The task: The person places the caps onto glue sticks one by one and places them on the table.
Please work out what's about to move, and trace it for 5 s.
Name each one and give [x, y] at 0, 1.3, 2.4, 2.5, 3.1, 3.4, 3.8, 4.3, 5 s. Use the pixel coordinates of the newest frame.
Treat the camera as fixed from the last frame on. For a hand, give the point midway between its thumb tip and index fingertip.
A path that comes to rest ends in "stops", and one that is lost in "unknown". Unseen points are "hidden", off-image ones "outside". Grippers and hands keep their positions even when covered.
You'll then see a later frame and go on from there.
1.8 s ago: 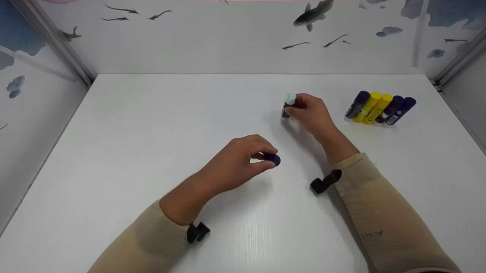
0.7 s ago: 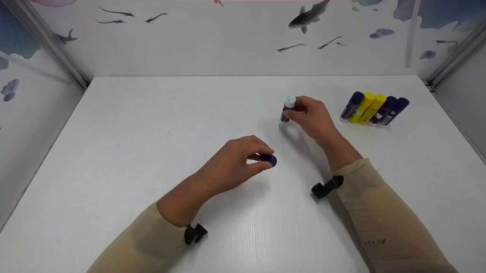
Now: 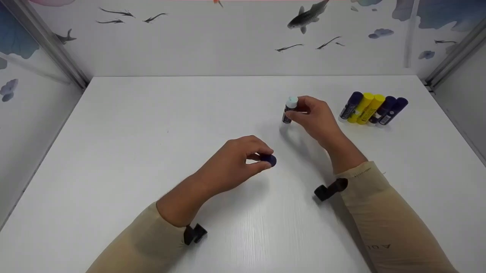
dark blue glue stick: [289, 110] [297, 116] [297, 125] [297, 126] [294, 130] [292, 134] [290, 139] [286, 144] [284, 150]
dark blue glue stick cap: [269, 160] [269, 155] [269, 150] [269, 149] [267, 140] stops
left hand: [276, 163] [275, 159] [274, 152] [274, 152] [271, 144] stops
right hand: [290, 111] [296, 116] [295, 126] [295, 128] [293, 133] [292, 138] [290, 142] [286, 149] [283, 155]

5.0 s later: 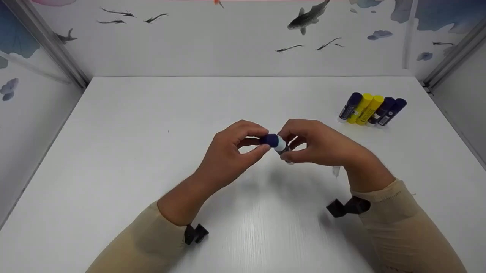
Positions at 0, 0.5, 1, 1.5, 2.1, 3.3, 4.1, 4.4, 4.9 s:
dark blue glue stick: [284, 149] [284, 150] [284, 151] [284, 151] [286, 148] [289, 152] [292, 154] [292, 153] [295, 151]
dark blue glue stick cap: [270, 140] [270, 142] [272, 145] [272, 144] [273, 145] [277, 151] [280, 153] stops
left hand: [273, 143] [274, 144] [275, 146] [274, 146] [274, 147] [278, 153] stops

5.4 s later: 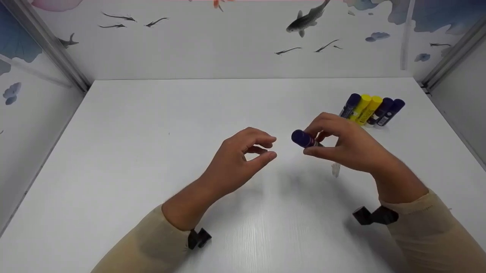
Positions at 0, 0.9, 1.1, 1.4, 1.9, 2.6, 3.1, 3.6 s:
dark blue glue stick: [310, 142] [352, 127] [365, 120] [381, 116] [399, 114] [410, 114] [407, 113] [403, 114]
dark blue glue stick cap: [300, 137] [350, 113] [366, 104] [386, 100] [406, 99] [420, 100] [417, 102] [412, 105]
left hand: [279, 150] [289, 150] [294, 150] [297, 151] [304, 155] [308, 157] [311, 159] [312, 160]
right hand: [307, 149] [350, 126] [365, 118] [379, 112] [397, 110] [408, 108] [406, 108] [403, 111]

